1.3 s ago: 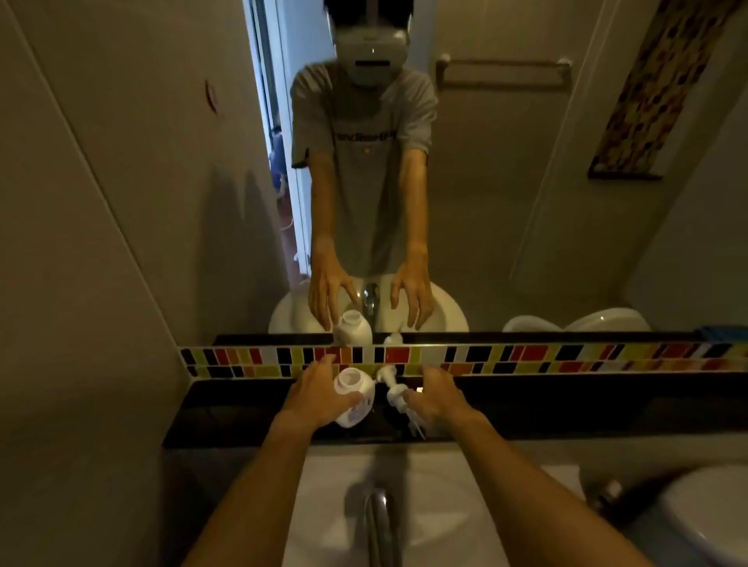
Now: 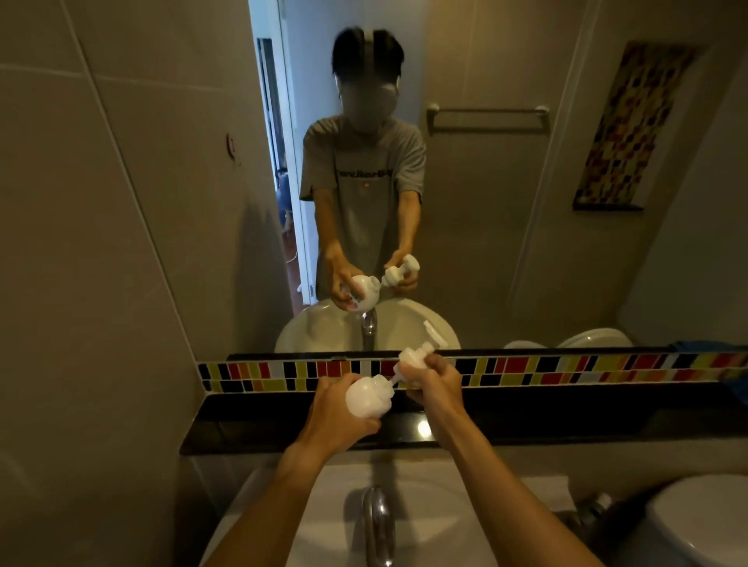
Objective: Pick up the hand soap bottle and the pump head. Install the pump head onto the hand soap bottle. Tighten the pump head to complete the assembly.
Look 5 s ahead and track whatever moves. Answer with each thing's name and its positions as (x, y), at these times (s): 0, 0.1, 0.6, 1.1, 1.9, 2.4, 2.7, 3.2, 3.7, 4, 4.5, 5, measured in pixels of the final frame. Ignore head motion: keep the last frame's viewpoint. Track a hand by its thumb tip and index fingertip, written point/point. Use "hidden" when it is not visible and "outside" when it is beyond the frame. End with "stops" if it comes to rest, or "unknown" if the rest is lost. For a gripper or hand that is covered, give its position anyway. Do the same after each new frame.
white hand soap bottle: (367, 397) (372, 397) (407, 403) (404, 401) (387, 385) (386, 383) (387, 385) (385, 383) (385, 385) (385, 383) (383, 384) (391, 393)
white pump head: (417, 355) (413, 361) (447, 367) (438, 354) (415, 333) (413, 330) (412, 332) (404, 332) (409, 333) (404, 329) (406, 331) (407, 339)
left hand: (382, 426)/(364, 376) (387, 425)/(369, 376) (421, 415)/(403, 371) (425, 418)/(400, 374) (404, 394)/(386, 362) (401, 388)/(384, 361) (403, 389)/(386, 361) (399, 386)/(384, 361) (396, 388)/(386, 366) (394, 382)/(384, 363) (401, 388)/(382, 363) (403, 396)/(391, 374)
right hand: (399, 367)/(406, 355) (394, 375)/(401, 363) (412, 372)/(404, 378) (402, 360)/(410, 374) (390, 350)/(398, 343) (394, 335)/(394, 341) (392, 341)/(392, 342) (404, 344)/(388, 346) (395, 344)/(387, 339) (397, 346)/(386, 341) (397, 344)/(391, 345) (419, 308)/(398, 319)

